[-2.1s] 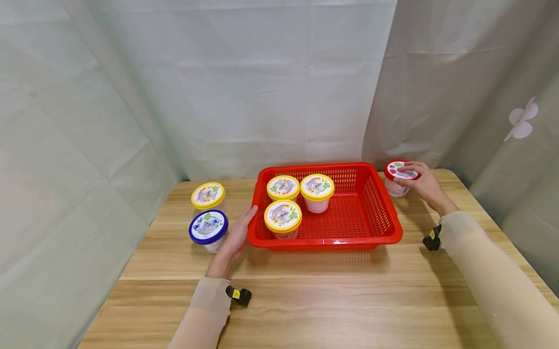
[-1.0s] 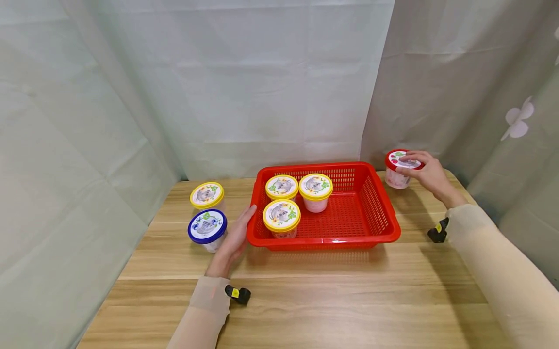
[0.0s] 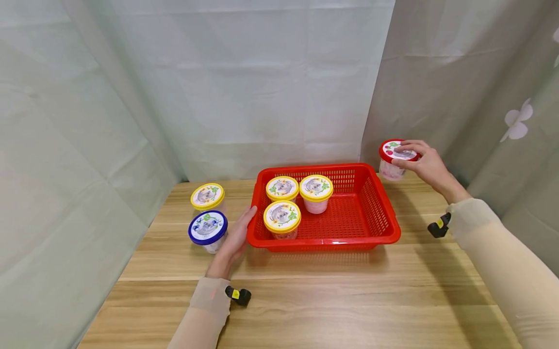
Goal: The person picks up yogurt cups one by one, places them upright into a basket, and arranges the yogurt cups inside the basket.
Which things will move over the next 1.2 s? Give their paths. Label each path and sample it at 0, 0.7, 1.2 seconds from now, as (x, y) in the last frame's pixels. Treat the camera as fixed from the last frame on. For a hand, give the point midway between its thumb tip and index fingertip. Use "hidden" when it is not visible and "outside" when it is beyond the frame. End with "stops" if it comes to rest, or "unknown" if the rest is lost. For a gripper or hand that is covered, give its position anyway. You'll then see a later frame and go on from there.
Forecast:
yogurt cup with red lid: (395, 159) (391, 155) (382, 153)
right hand: (386, 156) (383, 151) (375, 149)

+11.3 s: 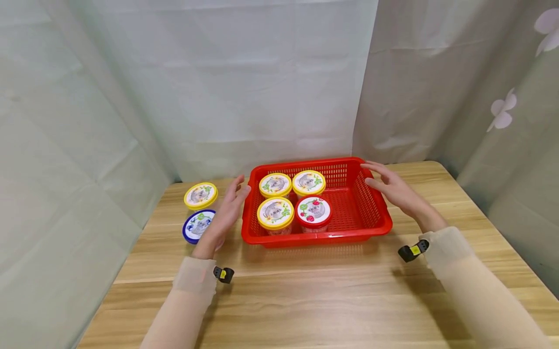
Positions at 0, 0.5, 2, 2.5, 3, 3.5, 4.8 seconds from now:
left hand: (236, 180) (237, 179) (220, 186) (214, 190) (211, 196) (202, 203) (199, 216)
right hand: (355, 173) (364, 172) (369, 180) (367, 187) (363, 193) stops

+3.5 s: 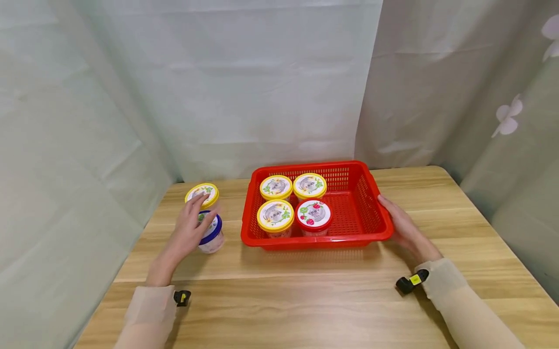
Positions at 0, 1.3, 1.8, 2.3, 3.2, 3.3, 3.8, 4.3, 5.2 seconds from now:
yogurt cup with blue lid: (206, 232) (208, 232) (207, 232) (207, 231) (206, 232) (206, 232) (205, 228) (209, 223) (218, 208)
left hand: (202, 204) (199, 217) (201, 227) (202, 228) (200, 231) (200, 230) (199, 225) (202, 220) (210, 205)

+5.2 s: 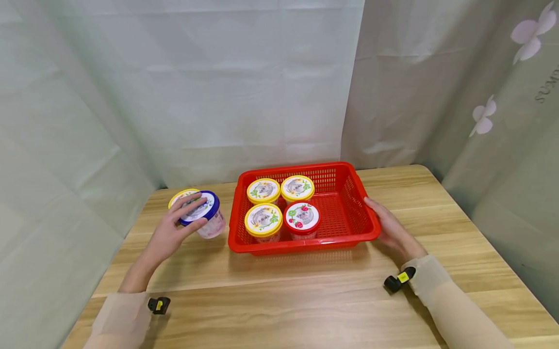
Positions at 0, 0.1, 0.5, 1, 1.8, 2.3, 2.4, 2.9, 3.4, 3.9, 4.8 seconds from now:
yogurt cup with blue lid: (204, 214) (204, 212) (206, 206) (210, 200) (216, 194) (223, 189) (226, 188) (233, 185) (241, 181) (250, 173) (269, 163)
left hand: (196, 211) (196, 209) (199, 203) (202, 196) (207, 191) (216, 186) (218, 185) (226, 182) (234, 177) (242, 170) (262, 157)

